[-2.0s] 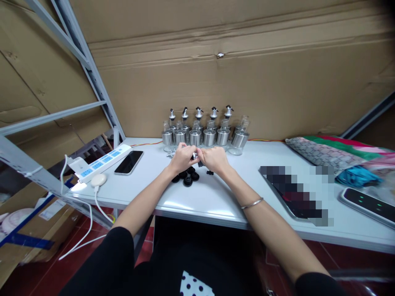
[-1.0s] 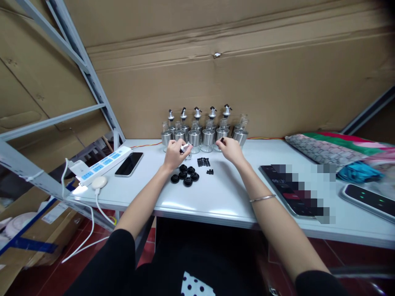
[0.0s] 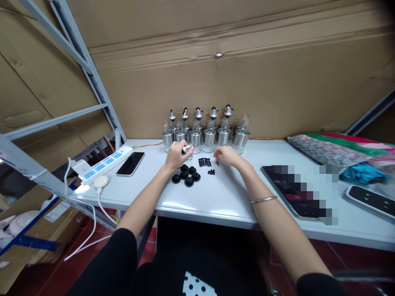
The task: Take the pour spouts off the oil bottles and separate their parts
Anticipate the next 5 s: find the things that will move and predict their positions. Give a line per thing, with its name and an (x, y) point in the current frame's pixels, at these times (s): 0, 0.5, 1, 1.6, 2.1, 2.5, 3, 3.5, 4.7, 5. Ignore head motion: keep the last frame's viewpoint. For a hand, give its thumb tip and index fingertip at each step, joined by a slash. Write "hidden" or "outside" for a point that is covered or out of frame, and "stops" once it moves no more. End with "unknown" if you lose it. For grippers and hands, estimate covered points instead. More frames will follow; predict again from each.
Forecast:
silver pour spout body: (187, 148) (187, 149) (187, 150) (187, 150) (187, 151) (188, 150) (188, 151) (191, 151) (195, 153) (195, 152)
left hand: (193, 148)/(187, 151) (193, 148)/(187, 152) (194, 149)/(188, 152) (194, 149)/(188, 152) (194, 149)/(188, 153) (194, 150)/(188, 153) (194, 150)/(189, 154) (196, 151)/(193, 152) (198, 155)/(199, 152) (198, 154)/(198, 153)
right hand: (221, 157)/(213, 158) (219, 159)/(211, 158) (215, 159)/(206, 161) (214, 161)/(202, 161) (213, 163)/(199, 164) (213, 163)/(199, 163) (214, 163)/(201, 163) (199, 151)/(197, 152) (198, 151)/(200, 157) (198, 151)/(200, 157)

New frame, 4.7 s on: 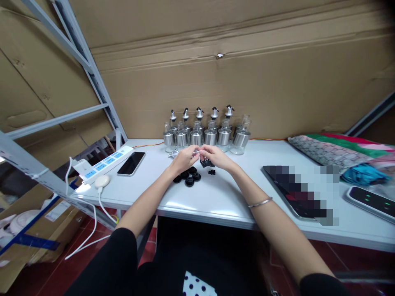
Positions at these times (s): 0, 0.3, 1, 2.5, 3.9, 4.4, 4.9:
small black spout plug: hidden hidden (208, 159) (207, 172) (209, 175) stops
right hand: (198, 151)/(201, 157) (199, 151)/(201, 157) (208, 161)/(211, 164) (204, 173)/(211, 173) (204, 176)/(210, 174) (207, 173)/(212, 174) (204, 175)/(210, 174)

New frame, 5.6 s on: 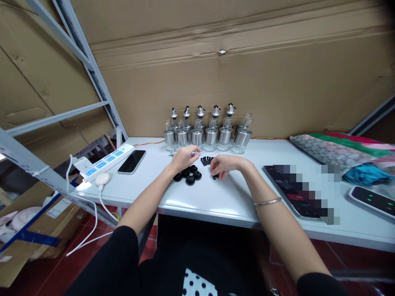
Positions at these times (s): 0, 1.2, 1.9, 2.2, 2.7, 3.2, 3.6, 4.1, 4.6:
left hand: (199, 154)/(199, 154) (200, 154)/(200, 155) (201, 153)/(199, 153) (197, 146)/(198, 146) (203, 155)/(203, 145) (201, 152)/(200, 144) stops
right hand: (209, 179)/(212, 173) (209, 175)/(214, 173) (209, 168)/(213, 166) (198, 150)/(196, 156) (198, 151)/(200, 147) stops

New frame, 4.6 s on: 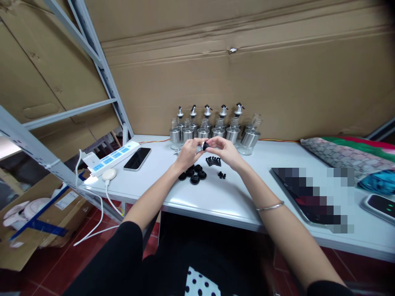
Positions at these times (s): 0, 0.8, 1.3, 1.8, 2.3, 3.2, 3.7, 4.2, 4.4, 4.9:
silver pour spout body: (201, 146) (201, 147) (203, 146) (205, 146) (204, 147) (199, 149) (194, 150) (196, 153) (198, 147) (200, 148)
round black spout base: (205, 146) (205, 146) (206, 145) (209, 147) hidden hidden hidden (199, 153) (202, 148) (203, 148)
left hand: (205, 150)/(204, 143) (206, 151)/(205, 145) (207, 151)/(206, 143) (210, 153)/(208, 142) (211, 154)/(208, 144) (204, 158)/(200, 148) (199, 158)/(196, 149) (197, 157)/(197, 151) (204, 154)/(200, 145) (204, 156)/(204, 144)
right hand: (205, 150)/(207, 144) (206, 149)/(207, 144) (206, 145)/(207, 144) (208, 143)/(212, 147) (206, 144)/(209, 147) (201, 150)/(204, 150) (197, 153)/(199, 152) (199, 156)/(197, 155) (205, 150)/(205, 146) (202, 149)/(205, 149)

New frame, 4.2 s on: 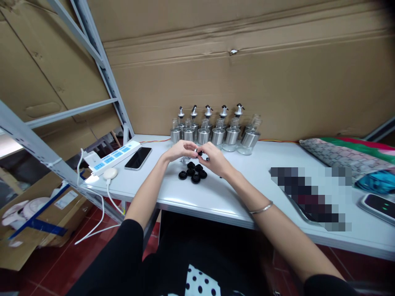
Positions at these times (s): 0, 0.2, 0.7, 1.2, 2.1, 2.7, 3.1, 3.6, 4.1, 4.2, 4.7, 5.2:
silver pour spout body: (197, 153) (199, 147) (201, 148) (197, 147) (193, 149) (202, 148) (200, 146) (196, 146) (194, 146) (194, 146) (192, 146) (184, 150)
round black spout base: (201, 153) (204, 147) (205, 148) (202, 148) (196, 150) (205, 148) (204, 147) (201, 146) (199, 147) (200, 149) (200, 148) (209, 145)
left hand: (199, 156)/(199, 150) (205, 154)/(201, 145) (205, 155)/(205, 144) (201, 156)/(203, 145) (196, 155)/(198, 148) (207, 153)/(205, 145) (205, 154)/(204, 144) (203, 152)/(202, 143) (198, 148)/(200, 146) (198, 147)/(200, 147) (196, 142)/(194, 146) (181, 154)/(186, 149)
right hand: (200, 156)/(198, 155) (206, 150)/(206, 146) (203, 149)/(206, 149) (201, 152)/(201, 150) (201, 154)/(195, 156) (205, 144)/(208, 151) (204, 147)/(205, 148) (202, 149)/(202, 146) (201, 150)/(197, 150) (201, 151)/(197, 150) (204, 151)/(200, 151) (211, 148)/(208, 145)

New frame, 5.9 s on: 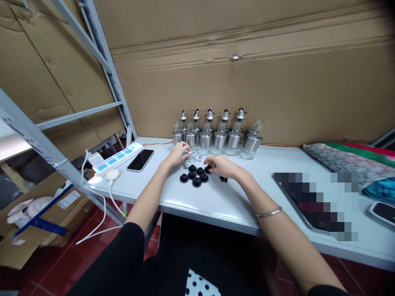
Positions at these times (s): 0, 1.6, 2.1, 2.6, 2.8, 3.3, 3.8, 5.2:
silver pour spout body: (186, 151) hidden hidden (191, 145) (198, 148) (202, 150) (202, 149) (191, 149)
left hand: (189, 156)/(190, 154) (175, 142)/(178, 145) (176, 143)/(179, 145) (192, 143)/(190, 147) (199, 146)/(196, 148) (206, 153)/(208, 146) (207, 152)/(207, 146) (193, 147)/(193, 144)
right hand: (211, 169)/(203, 166) (200, 160)/(196, 155) (203, 154)/(201, 148) (203, 152)/(199, 150) (203, 148)/(202, 152) (206, 146)/(209, 156) (207, 146)/(209, 154) (217, 144)/(216, 148)

